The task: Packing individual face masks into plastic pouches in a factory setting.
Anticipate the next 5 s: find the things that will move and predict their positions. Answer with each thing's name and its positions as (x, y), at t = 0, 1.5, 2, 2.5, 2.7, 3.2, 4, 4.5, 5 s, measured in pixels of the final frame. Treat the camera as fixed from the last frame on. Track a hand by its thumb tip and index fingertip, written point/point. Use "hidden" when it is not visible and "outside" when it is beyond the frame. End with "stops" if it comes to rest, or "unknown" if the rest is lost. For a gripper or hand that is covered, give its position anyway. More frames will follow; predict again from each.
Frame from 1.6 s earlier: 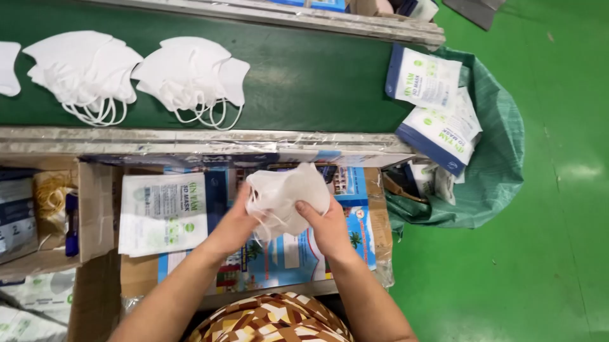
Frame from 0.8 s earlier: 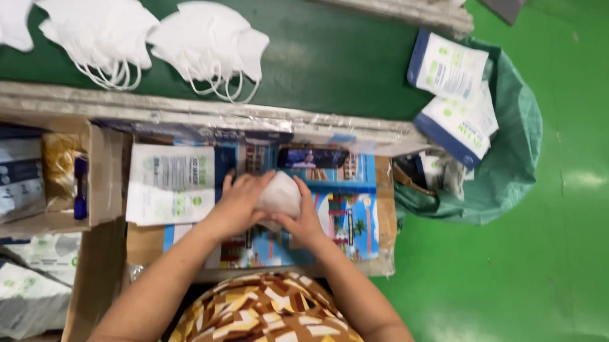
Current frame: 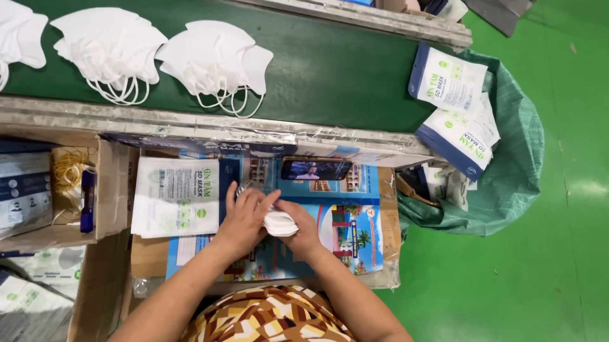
stack of white masks: (215, 62) (215, 62) (215, 62) (215, 62) (215, 62) (311, 112) (280, 212) (284, 224) (304, 208)
white and navy mask pouch: (185, 197) (250, 224) (260, 226) (284, 231) (396, 139) (450, 69) stops
left hand: (269, 225)/(277, 192) (263, 211)/(256, 187) (255, 197)/(253, 194) (276, 202)/(279, 196) (305, 115)/(287, 75) (296, 115)/(299, 103) (264, 220)/(272, 177) (268, 216)/(281, 194) (226, 206)/(222, 191)
right hand: (271, 225)/(277, 204) (269, 234)/(265, 227) (281, 230)/(277, 222) (314, 218)/(309, 216) (392, 195)/(381, 181) (351, 197)/(344, 184) (280, 230)/(288, 198) (276, 226)/(281, 204) (317, 206)/(310, 206)

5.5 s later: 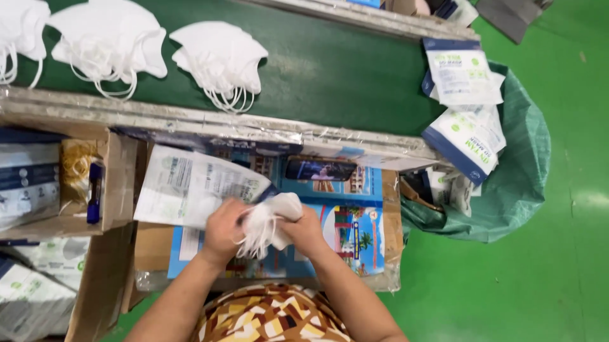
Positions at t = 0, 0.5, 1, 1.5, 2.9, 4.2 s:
stack of white masks: (271, 220) (283, 225) hidden hidden hidden hidden
stack of white masks: (219, 59) (219, 59) (219, 59) (219, 59) (285, 208) (260, 216)
white and navy mask pouch: (202, 188) (252, 227) (267, 231) (268, 242) (426, 94) (426, 94)
left hand: (256, 226)/(250, 218) (265, 211)/(261, 186) (260, 205)/(260, 202) (271, 219)/(266, 215) (268, 228)/(259, 172) (247, 215)/(245, 205)
right hand: (271, 224)/(272, 215) (272, 234)/(273, 229) (280, 236)/(273, 224) (283, 223)/(281, 217) (296, 223)/(305, 194) (268, 218)/(269, 208)

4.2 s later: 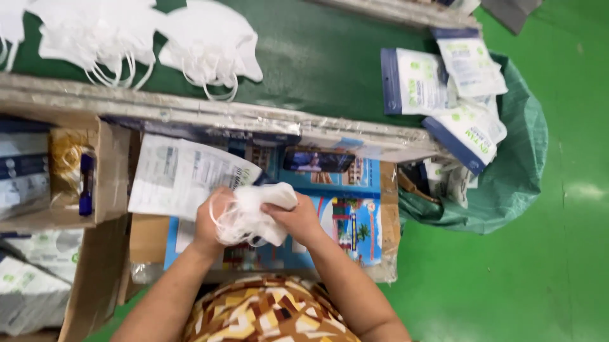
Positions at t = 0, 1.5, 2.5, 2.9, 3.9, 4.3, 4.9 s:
stack of white masks: (209, 46) (209, 46) (264, 167) (260, 178) (276, 210) (290, 205) (364, 249)
white and navy mask pouch: (193, 179) (266, 216) (383, 80) stops
left hand: (244, 210)/(242, 200) (253, 181)/(252, 174) (239, 169)/(247, 156) (242, 187)/(250, 182) (265, 227)/(267, 176) (262, 215)/(271, 186) (225, 192)/(222, 179)
right hand: (265, 213)/(266, 204) (301, 204)/(301, 205) (301, 182)/(309, 156) (273, 250)/(261, 206) (276, 222)/(297, 183) (271, 209)/(284, 186) (321, 223)/(312, 215)

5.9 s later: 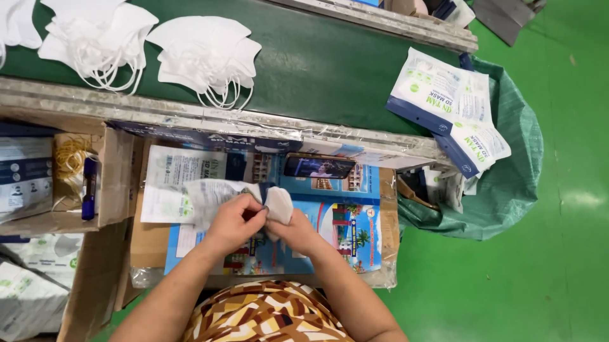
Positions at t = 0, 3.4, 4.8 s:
stack of white masks: (207, 53) (207, 53) (271, 203)
white and navy mask pouch: (225, 201) (485, 107) (485, 107)
left hand: (265, 214)/(259, 213) (231, 188)/(200, 115) (247, 223)/(239, 172)
right hand: (267, 223)/(264, 220) (362, 191)/(355, 187) (278, 217)/(288, 190)

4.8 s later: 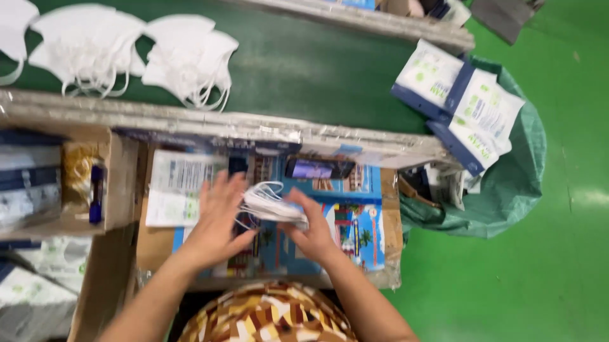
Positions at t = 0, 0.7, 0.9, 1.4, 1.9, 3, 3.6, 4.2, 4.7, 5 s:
stack of white masks: (274, 206) (273, 224) (366, 278) (267, 237) (275, 213) hidden hidden hidden hidden hidden
stack of white masks: (190, 57) (190, 57) (190, 57) (190, 57) (190, 57) (190, 57) (190, 57) (298, 195) (271, 225) (275, 235)
white and navy mask pouch: (186, 187) (186, 187) (192, 195) (188, 190) (232, 209) (254, 252) (354, 135) (383, 89) stops
left hand: (251, 227)/(243, 177) (253, 226)/(259, 196) (233, 203)/(228, 185) (230, 193)/(224, 195) (255, 215)/(251, 208) (264, 234)/(260, 228) (242, 127)/(220, 93) (266, 200)/(273, 179) (258, 235)/(266, 200) (262, 245)/(274, 207)
right hand: (282, 221)/(291, 194) (280, 236)/(279, 224) (314, 236)/(309, 226) (281, 236)/(279, 224) (268, 232)/(266, 223) (267, 238)/(266, 227) (348, 189)/(342, 177) (305, 214)/(318, 181) (271, 237)/(277, 215) (268, 235)/(270, 218)

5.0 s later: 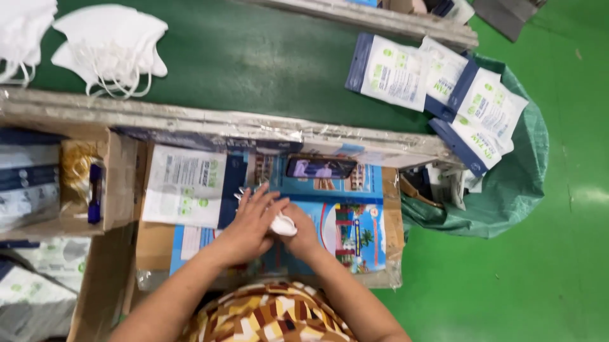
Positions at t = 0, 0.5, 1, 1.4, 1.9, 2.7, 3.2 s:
stack of white masks: (283, 225) (280, 211) (287, 204) (276, 214) hidden hidden hidden
white and navy mask pouch: (192, 187) (193, 187) (232, 207) (255, 247) (263, 234) (487, 127) (487, 127)
left hand: (267, 234)/(280, 196) (229, 190)/(222, 182) (261, 220)/(256, 220) (256, 205)/(254, 203) (268, 221)/(267, 212) (229, 210)/(227, 191) (233, 221)/(238, 221)
right hand: (273, 224)/(275, 207) (288, 220)/(287, 210) (273, 215)/(273, 206) (274, 232)/(269, 225) (279, 225)/(278, 215) (367, 249)/(358, 225) (300, 242)/(292, 244)

